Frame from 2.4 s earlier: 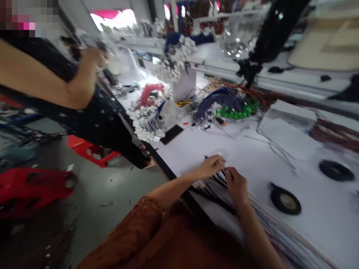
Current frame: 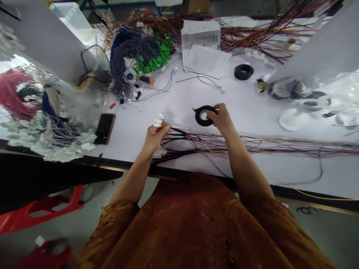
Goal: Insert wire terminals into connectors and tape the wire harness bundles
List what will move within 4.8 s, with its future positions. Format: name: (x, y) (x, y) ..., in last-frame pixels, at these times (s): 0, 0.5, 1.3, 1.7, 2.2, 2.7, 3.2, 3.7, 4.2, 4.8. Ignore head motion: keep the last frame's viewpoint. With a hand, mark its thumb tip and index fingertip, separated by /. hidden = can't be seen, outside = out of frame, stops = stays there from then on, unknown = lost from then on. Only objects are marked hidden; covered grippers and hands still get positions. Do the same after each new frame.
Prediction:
multicolored wire harness with connectors: (208, 141) (206, 143) (208, 140) (212, 141) (218, 139) (211, 141) (214, 139) (213, 145) (220, 130) (220, 148)
black tape roll with tan core: (205, 115) (190, 125) (175, 131) (182, 123) (184, 118) (197, 124) (186, 127) (200, 125) (219, 106) (193, 153)
left hand: (170, 126)/(170, 128) (175, 118)/(175, 123) (180, 113)/(179, 119) (185, 136)/(188, 138) (188, 118)/(186, 122) (183, 124)/(183, 122) (191, 117)/(189, 120) (184, 127)/(183, 130) (194, 115)/(195, 117) (186, 133)/(184, 139)
right hand: (208, 114)/(210, 109) (190, 119)/(185, 117) (181, 139)/(178, 128) (185, 116)/(187, 119) (190, 125)/(189, 124) (196, 123)/(200, 119) (186, 144)/(187, 129) (197, 124)/(200, 118) (217, 113)/(224, 97) (194, 156)/(196, 139)

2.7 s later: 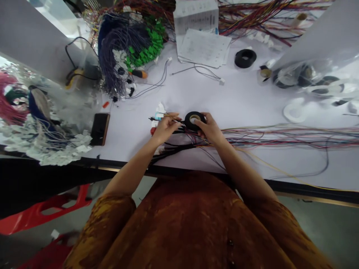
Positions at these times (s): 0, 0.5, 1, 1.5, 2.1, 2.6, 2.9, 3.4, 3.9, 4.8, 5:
multicolored wire harness with connectors: (210, 138) (213, 136) (213, 143) (219, 127) (219, 146) (224, 147) (221, 144) (221, 141) (214, 131) (225, 150) (222, 148)
black tape roll with tan core: (195, 120) (183, 125) (198, 121) (217, 101) (191, 152) (180, 130) (192, 127) (193, 131) (219, 116) (225, 110) (225, 110)
left hand: (180, 121)/(180, 119) (187, 113)/(186, 117) (180, 125)/(180, 128) (189, 112)/(191, 114) (182, 132)/(180, 137) (187, 138)/(190, 141) (179, 134)/(181, 136) (184, 130)/(185, 132) (183, 129)/(182, 129) (181, 150)/(181, 150) (179, 144)/(180, 142)
right hand: (193, 120)/(198, 115) (183, 143)/(184, 127) (195, 120)/(198, 113) (215, 109)/(223, 90) (192, 155)/(194, 137) (191, 145)/(186, 134) (190, 137)/(192, 133) (190, 135)/(189, 133) (203, 114)/(206, 112) (185, 134)/(190, 136) (185, 135)/(187, 138)

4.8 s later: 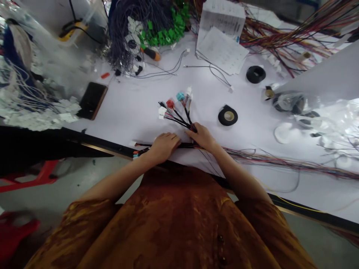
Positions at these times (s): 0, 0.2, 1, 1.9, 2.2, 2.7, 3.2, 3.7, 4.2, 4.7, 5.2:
multicolored wire harness with connectors: (222, 152) (219, 150) (212, 140) (214, 143) (213, 142) (213, 141) (214, 142) (214, 144) (212, 143) (213, 142) (210, 140)
left hand: (180, 143)/(179, 143) (180, 136)/(180, 135) (184, 121)/(181, 123) (186, 133)/(188, 131) (185, 131)/(187, 127) (179, 128)/(184, 124) (184, 143)/(187, 138) (186, 131)/(188, 128) (183, 130)/(186, 128) (173, 127)/(181, 122) (170, 122)/(180, 122)
right hand: (187, 129)/(190, 132) (187, 129)/(187, 133) (259, 152)/(258, 149) (257, 144)/(256, 146) (260, 149)/(259, 153) (259, 153)/(256, 154) (259, 156)/(256, 155) (248, 167)/(253, 155) (245, 167)/(254, 152) (255, 156)/(253, 155) (212, 139)/(213, 129)

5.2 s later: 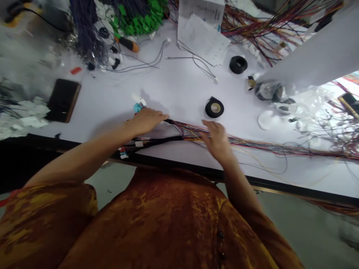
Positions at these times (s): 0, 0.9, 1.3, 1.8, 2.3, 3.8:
black tape roll with tan core: (214, 108) (214, 108) (214, 108) (190, 111) (192, 108) (187, 112)
left hand: (157, 119)/(168, 118) (172, 116)/(171, 118) (171, 116)/(170, 117) (173, 117)/(172, 118) (174, 117)/(170, 120) (172, 116)/(173, 116)
right hand: (201, 132)/(201, 122) (170, 122)/(171, 123) (217, 105)/(221, 104) (193, 105)/(192, 103) (157, 104)/(156, 108) (193, 109)/(196, 106)

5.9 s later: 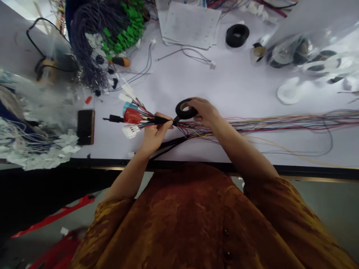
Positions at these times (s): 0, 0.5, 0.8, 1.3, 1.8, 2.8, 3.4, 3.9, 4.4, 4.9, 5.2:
multicolored wire harness with connectors: (203, 129) (205, 127) (205, 129) (207, 129) (206, 129) (213, 133) (210, 138) (210, 135) (212, 133) (211, 140) (210, 136)
black tape roll with tan core: (186, 109) (173, 138) (176, 119) (182, 136) (179, 119) (187, 143) (204, 133) (198, 130) (192, 127) (187, 125) (188, 121)
left hand: (173, 122)/(172, 122) (174, 117)/(170, 119) (178, 130)/(178, 126) (178, 117)/(174, 119) (181, 130)/(182, 127) (185, 120)/(180, 122) (185, 128)/(182, 124) (185, 125)/(181, 124) (186, 124)/(184, 122) (183, 135)/(182, 134) (180, 133)/(177, 131)
right hand: (183, 105)/(183, 105) (178, 139)/(172, 128) (173, 117)/(178, 119) (183, 144)/(184, 124) (180, 116)/(184, 115) (186, 144)/(186, 131) (208, 126)/(204, 130) (176, 143)/(178, 129) (177, 147)/(175, 128) (197, 128)/(199, 124) (190, 119)/(191, 116)

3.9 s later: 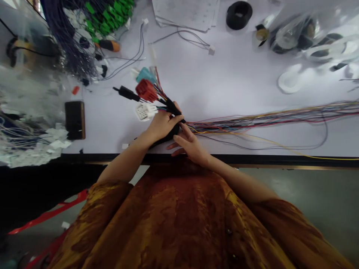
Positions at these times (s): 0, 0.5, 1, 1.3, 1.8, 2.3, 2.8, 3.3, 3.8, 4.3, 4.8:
multicolored wire harness with connectors: (209, 127) (211, 125) (210, 131) (209, 128) (211, 124) (209, 119) (211, 124) (214, 123) (217, 122) (215, 123) (212, 120)
black tape roll with tan core: (196, 121) (190, 119) (185, 117) (186, 112) (194, 109) (184, 106) (184, 106) (184, 106) (184, 106) (184, 106) (188, 102)
left hand: (183, 116)/(179, 116) (184, 115)/(182, 113) (181, 127)/(179, 126) (177, 125)/(174, 123) (181, 121)/(178, 120) (182, 113)/(177, 113) (182, 120)/(177, 118) (181, 120)/(175, 120) (180, 119)/(179, 118) (180, 116)/(178, 115) (180, 116)/(179, 115)
right hand: (174, 135)/(175, 121) (175, 139)/(172, 120) (195, 119)/(197, 115) (188, 110)/(189, 107) (192, 106)/(195, 98) (201, 119)/(205, 110) (187, 130)/(186, 120) (188, 127)/(185, 123) (189, 125)/(186, 122) (184, 126)/(186, 121) (189, 100)/(189, 103)

